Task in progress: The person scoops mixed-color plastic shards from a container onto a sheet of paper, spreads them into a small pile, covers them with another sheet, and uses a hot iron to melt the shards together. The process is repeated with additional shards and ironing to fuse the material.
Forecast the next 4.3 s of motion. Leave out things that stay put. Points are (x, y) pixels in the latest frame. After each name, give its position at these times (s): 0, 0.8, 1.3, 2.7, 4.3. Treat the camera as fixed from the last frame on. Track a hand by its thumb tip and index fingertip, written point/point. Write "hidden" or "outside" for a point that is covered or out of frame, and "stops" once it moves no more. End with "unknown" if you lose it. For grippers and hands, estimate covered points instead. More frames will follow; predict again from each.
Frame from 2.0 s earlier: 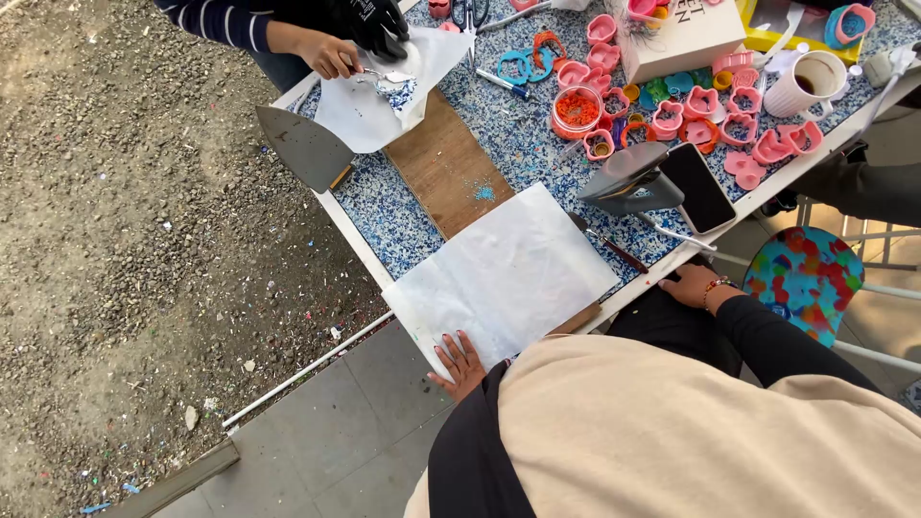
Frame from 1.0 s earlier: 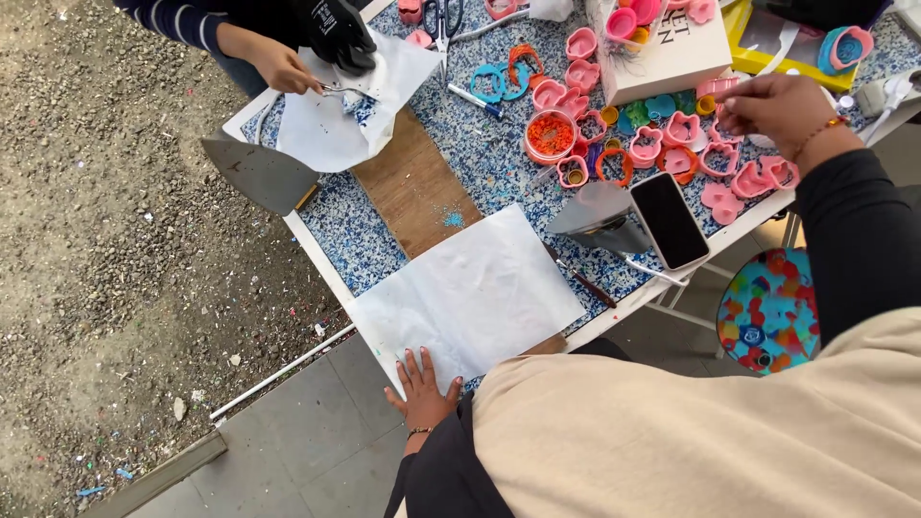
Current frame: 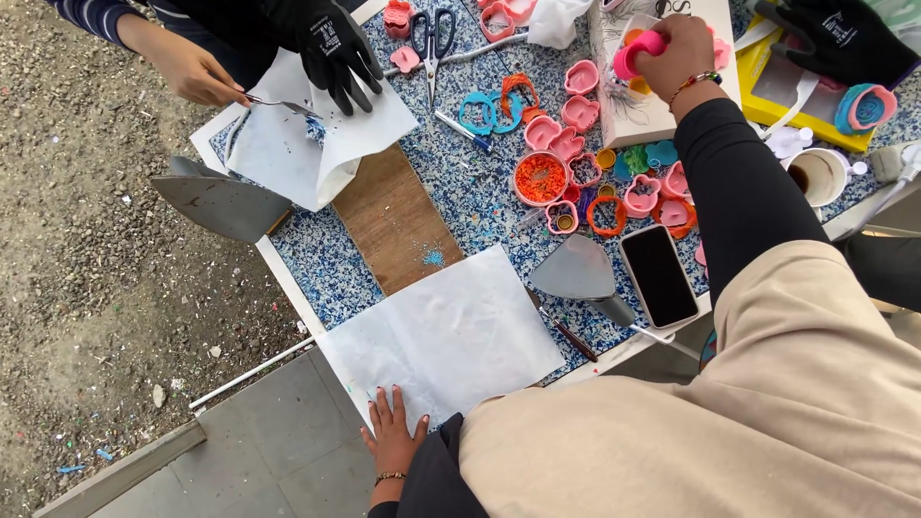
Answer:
clear square plastic container: (635, 60) (635, 60) (635, 60) (459, 298) (446, 342)
red bottle cap: hidden (653, 53) (653, 53) (497, 196) (665, 79)
orange bottle cap: (633, 37) (633, 37) (633, 37) (470, 219) hidden
yellow bottle cap: (640, 83) (640, 83) (720, 65) (639, 240) hidden
pink bottle cap: (629, 62) (658, 81) (681, 95) (681, 95) hidden
pink bottle cap: (649, 43) (686, 58) (708, 66) (708, 66) hidden
left hand: (427, 416)/(395, 386) (427, 418)/(395, 390) (426, 419)/(394, 391) (440, 373)/(432, 317) (439, 392)/(436, 341)
right hand: (642, 60)/(656, 31) (647, 81)/(647, 71) (736, 56)/(739, 49) (509, 360)/(478, 354) (669, 133)/(662, 131)

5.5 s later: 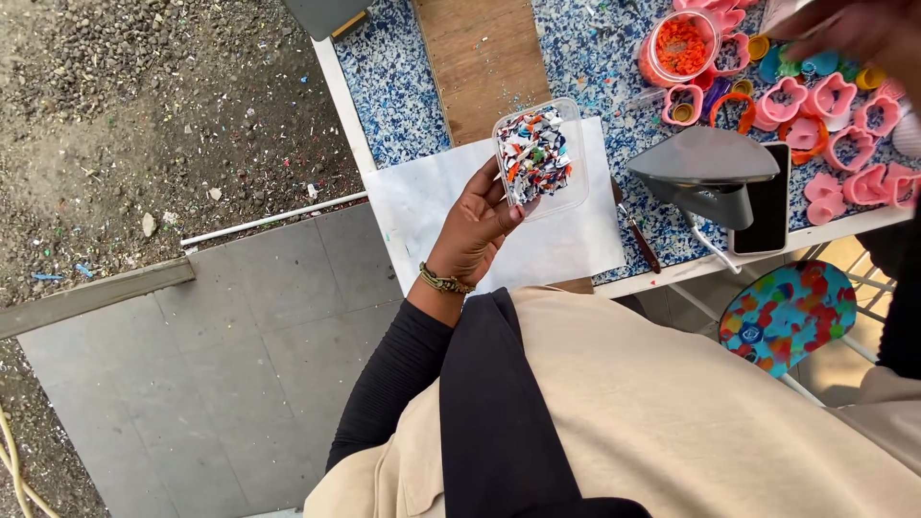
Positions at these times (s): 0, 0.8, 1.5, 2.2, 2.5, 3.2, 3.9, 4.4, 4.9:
clear square plastic container: (538, 155) (534, 176) (536, 180) (531, 180) (510, 178) (491, 174) (514, 178) (517, 177) (520, 158)
left hand: (522, 211)/(510, 153) (513, 217)/(508, 171) (516, 220)/(510, 176) (512, 221)/(507, 178) (497, 219)/(489, 178) (479, 218)/(475, 177) (495, 220)/(491, 175) (498, 220)/(494, 173) (501, 198)/(500, 159)
right hand: (831, 90)/(819, 54) (544, 169)/(530, 161) (547, 179)/(534, 164) (538, 177)/(527, 164) (546, 90)/(529, 81) (500, 202)/(466, 179) (509, 159)/(495, 147) (534, 172)/(512, 161) (757, 4)/outside

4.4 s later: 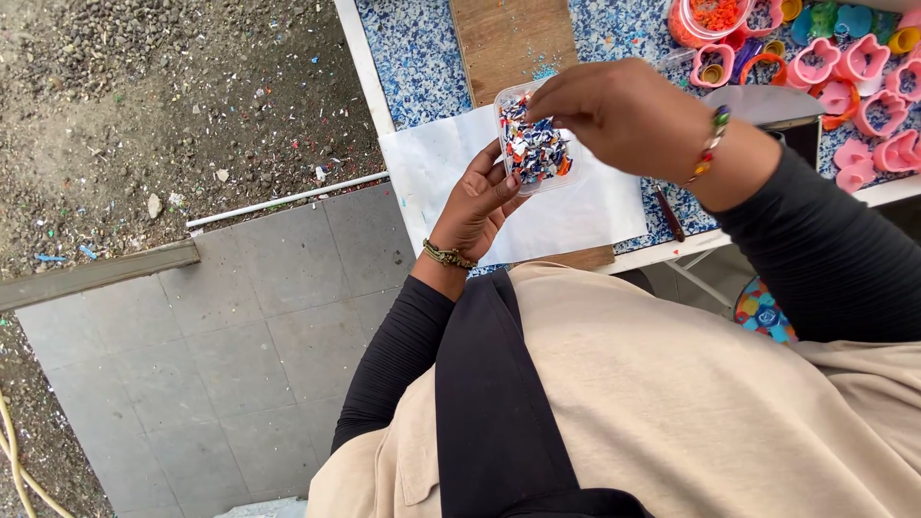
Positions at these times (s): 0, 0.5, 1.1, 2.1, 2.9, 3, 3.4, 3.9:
clear square plastic container: (535, 137) (539, 119) (540, 97) (471, 149) (480, 158) (487, 158) (489, 156) (506, 156)
small round clear jar: (714, 13) (714, 13) outside (560, 142) (546, 145) stops
left hand: (516, 178)/(511, 136) (520, 156)/(517, 122) (533, 135)/(520, 99) (466, 197)/(450, 155) (481, 206)/(459, 157) (482, 204)/(460, 155) (483, 196)/(462, 160) (501, 192)/(480, 158)
right hand: (559, 120)/(537, 108) outside outside (580, 155)/(600, 128) (552, 154)/(534, 138) (551, 156)/(537, 143) (544, 162)/(532, 152) (536, 153)/(528, 137)

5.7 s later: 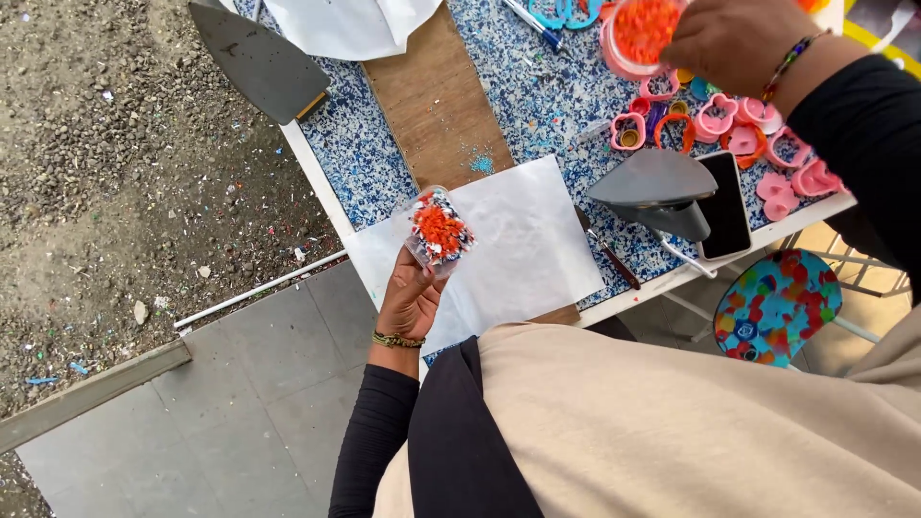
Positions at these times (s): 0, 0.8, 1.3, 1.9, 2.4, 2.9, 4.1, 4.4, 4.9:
clear square plastic container: (437, 230) (447, 211) (479, 226) (496, 200) (477, 211) (528, 235) (498, 244) (500, 231) (523, 207)
small round clear jar: (646, 30) (563, 58) stops
left hand: (430, 267)/(425, 229) (435, 259)/(427, 219) (447, 270)/(442, 230) (513, 340)/(520, 295) (465, 310)/(464, 265) (415, 257)/(368, 232) (440, 285)/(395, 258) (441, 282)/(396, 256) (449, 283)/(407, 255)
right hand: (685, 58)/(665, 48) (706, 89)/(691, 64) (490, 239)/(471, 213) (506, 209)/(495, 187) (505, 217)/(492, 196) (570, 246)/(553, 226) (537, 246)/(523, 228) (532, 245)/(519, 232) (541, 238)/(528, 221)

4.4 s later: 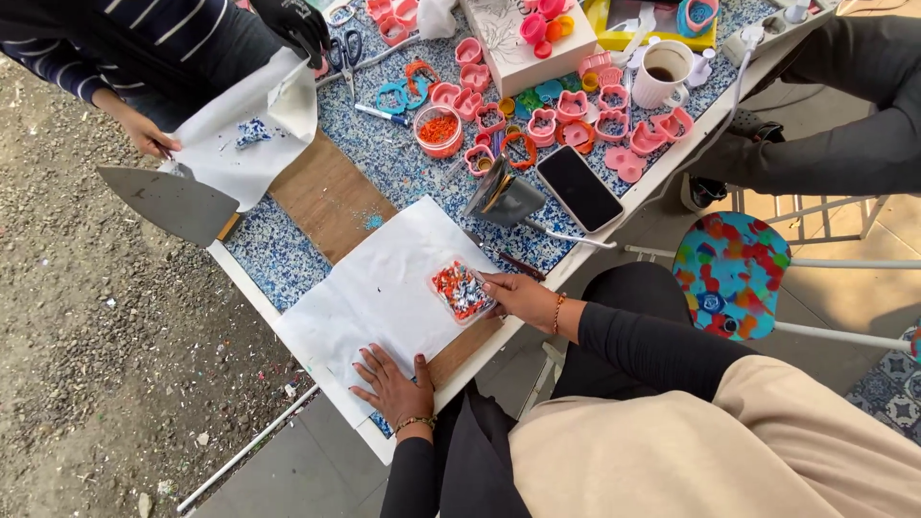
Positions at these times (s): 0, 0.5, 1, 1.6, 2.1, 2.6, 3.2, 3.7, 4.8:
clear square plastic container: (462, 291) (456, 277) (440, 282) (441, 279) (446, 311) (438, 330) stops
small round clear jar: (437, 129) (437, 129) (437, 129) (437, 129) hidden hidden hidden hidden (422, 220)
left hand: (419, 354)/(371, 345) (427, 351)/(382, 340) (434, 354)/(385, 344) (440, 357)/(390, 348) (435, 353)/(389, 343) (453, 348)/(394, 333) (468, 361)/(415, 329) (473, 365)/(419, 330) (474, 376)/(412, 344)
right hand: (484, 289)/(471, 283) (486, 279)/(472, 270) (478, 279)/(462, 263) (478, 272)/(462, 258) (479, 293)/(467, 286) (477, 302)/(470, 282) (454, 322)/(427, 316) (453, 306)/(439, 306) (437, 244)/(426, 238)

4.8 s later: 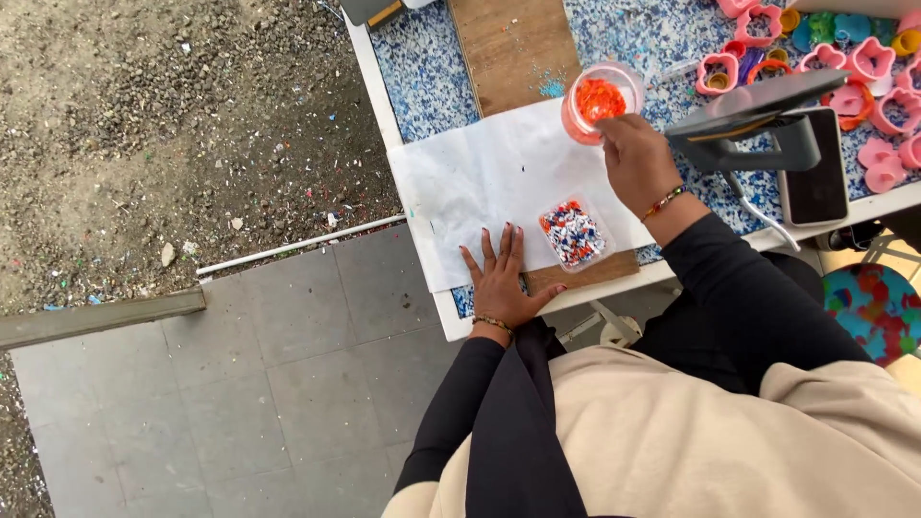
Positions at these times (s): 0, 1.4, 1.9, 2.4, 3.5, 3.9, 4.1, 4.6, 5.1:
clear square plastic container: (574, 235) (646, 213) (623, 201) (609, 194) (673, 215) (874, 205) (917, 95) (797, 26) hidden
small round clear jar: (603, 101) (577, 226) (579, 215) (576, 209) (555, 216) (564, 205) (568, 206) (564, 214) (588, 246)
left hand: (562, 292)/(514, 232) (602, 262)/(526, 192) (599, 239)/(545, 166) (595, 239)/(537, 171) (581, 238)/(497, 183) (583, 229)/(503, 169) (583, 230)/(503, 167) (585, 245)/(499, 183) (608, 274)/(532, 204)
right hand: (611, 137)/(603, 123) (678, 223)/(662, 215) (627, 210)/(641, 189) (603, 210)/(635, 175) (720, 225)/(698, 215) (908, 235)/(860, 218) outside outside/(901, 27) (619, 245)/(602, 214)

